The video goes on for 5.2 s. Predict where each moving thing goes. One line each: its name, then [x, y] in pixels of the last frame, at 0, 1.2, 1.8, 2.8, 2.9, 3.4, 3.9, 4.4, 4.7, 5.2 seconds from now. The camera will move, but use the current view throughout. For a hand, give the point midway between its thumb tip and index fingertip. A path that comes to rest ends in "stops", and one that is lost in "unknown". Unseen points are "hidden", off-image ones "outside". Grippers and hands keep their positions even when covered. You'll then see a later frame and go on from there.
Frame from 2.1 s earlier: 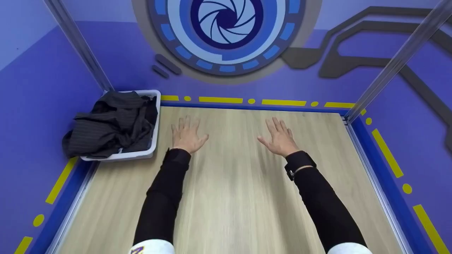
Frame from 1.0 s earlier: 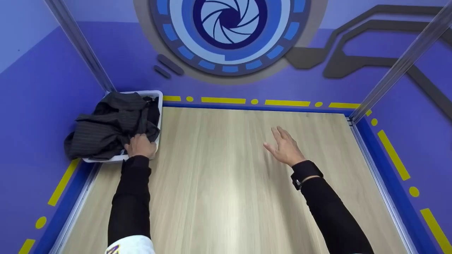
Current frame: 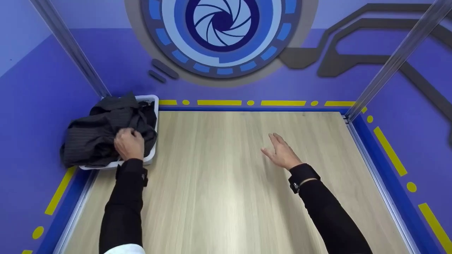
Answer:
dark gray pinstriped shirt: [106, 133] [170, 140] [172, 134] [230, 148] [230, 152] [229, 157] [231, 158] [237, 148] [238, 141] [241, 150]
left hand: [139, 134] [239, 137] [221, 131] [249, 115] [245, 112] [241, 122] [244, 137] [216, 120] [215, 113] [224, 118]
right hand: [268, 144] [240, 138] [260, 117] [251, 126] [251, 131] [255, 141] [268, 138] [281, 126] [286, 109] [280, 128]

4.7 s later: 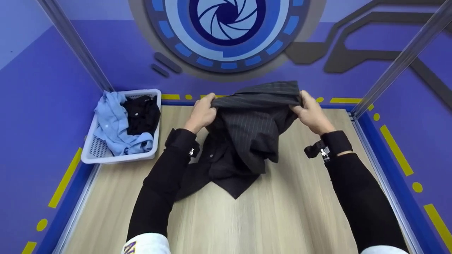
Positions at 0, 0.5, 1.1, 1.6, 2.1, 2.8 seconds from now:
dark gray pinstriped shirt: [242, 138] [245, 147] [250, 135] [243, 137] [245, 144] [237, 151]
left hand: [218, 108] [227, 114] [213, 113] [216, 111] [214, 122] [217, 114]
right hand: [291, 106] [284, 125] [286, 105] [287, 116] [294, 111] [272, 117]

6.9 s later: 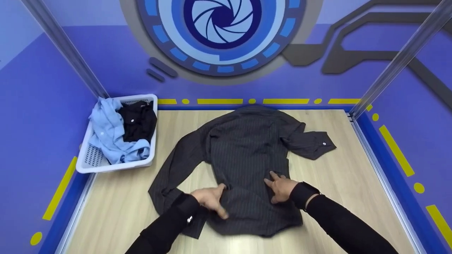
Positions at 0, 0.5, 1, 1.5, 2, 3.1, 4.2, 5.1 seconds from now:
dark gray pinstriped shirt: [247, 168] [246, 171] [246, 173] [248, 175] [247, 175] [243, 170] [238, 172] [237, 172]
left hand: [229, 204] [224, 199] [207, 188] [199, 171] [188, 162] [205, 181] unknown
right hand: [271, 193] [271, 192] [272, 193] [280, 193] [274, 195] [273, 191] [276, 181] [277, 183]

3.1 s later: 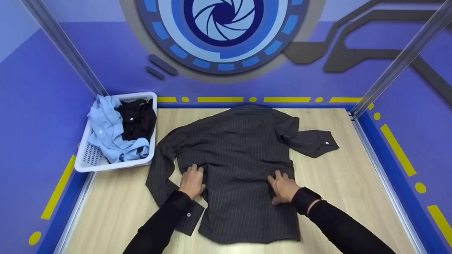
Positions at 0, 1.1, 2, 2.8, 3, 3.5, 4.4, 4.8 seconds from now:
dark gray pinstriped shirt: [244, 169] [239, 171] [238, 171] [242, 171] [242, 171] [245, 171] [251, 174] [253, 173]
right hand: [273, 191] [277, 180] [278, 182] [252, 178] [255, 168] [271, 134] [287, 121] [275, 132]

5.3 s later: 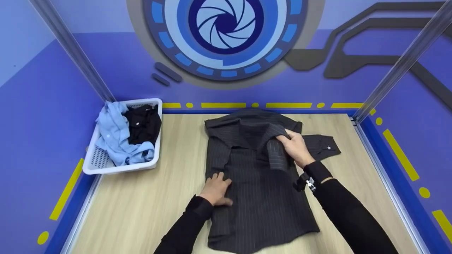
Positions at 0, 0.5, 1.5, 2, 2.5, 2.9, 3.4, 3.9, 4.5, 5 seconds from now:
left hand: [233, 191] [230, 188] [221, 172] [221, 173] [220, 159] [228, 142] [212, 135] [210, 142] [212, 148] [217, 169]
right hand: [276, 135] [263, 143] [227, 223] [241, 213] [242, 215] [256, 197] [257, 197] [257, 197] [258, 198] [252, 198]

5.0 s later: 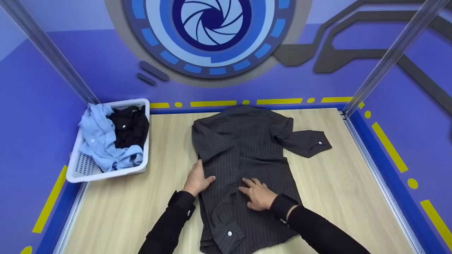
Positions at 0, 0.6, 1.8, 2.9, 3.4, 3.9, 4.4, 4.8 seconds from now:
left hand: [210, 170] [217, 183] [213, 177] [208, 146] [222, 206] [220, 217] [220, 224] [220, 223]
right hand: [246, 198] [240, 199] [235, 201] [234, 205] [236, 211] [239, 211] [250, 199] unknown

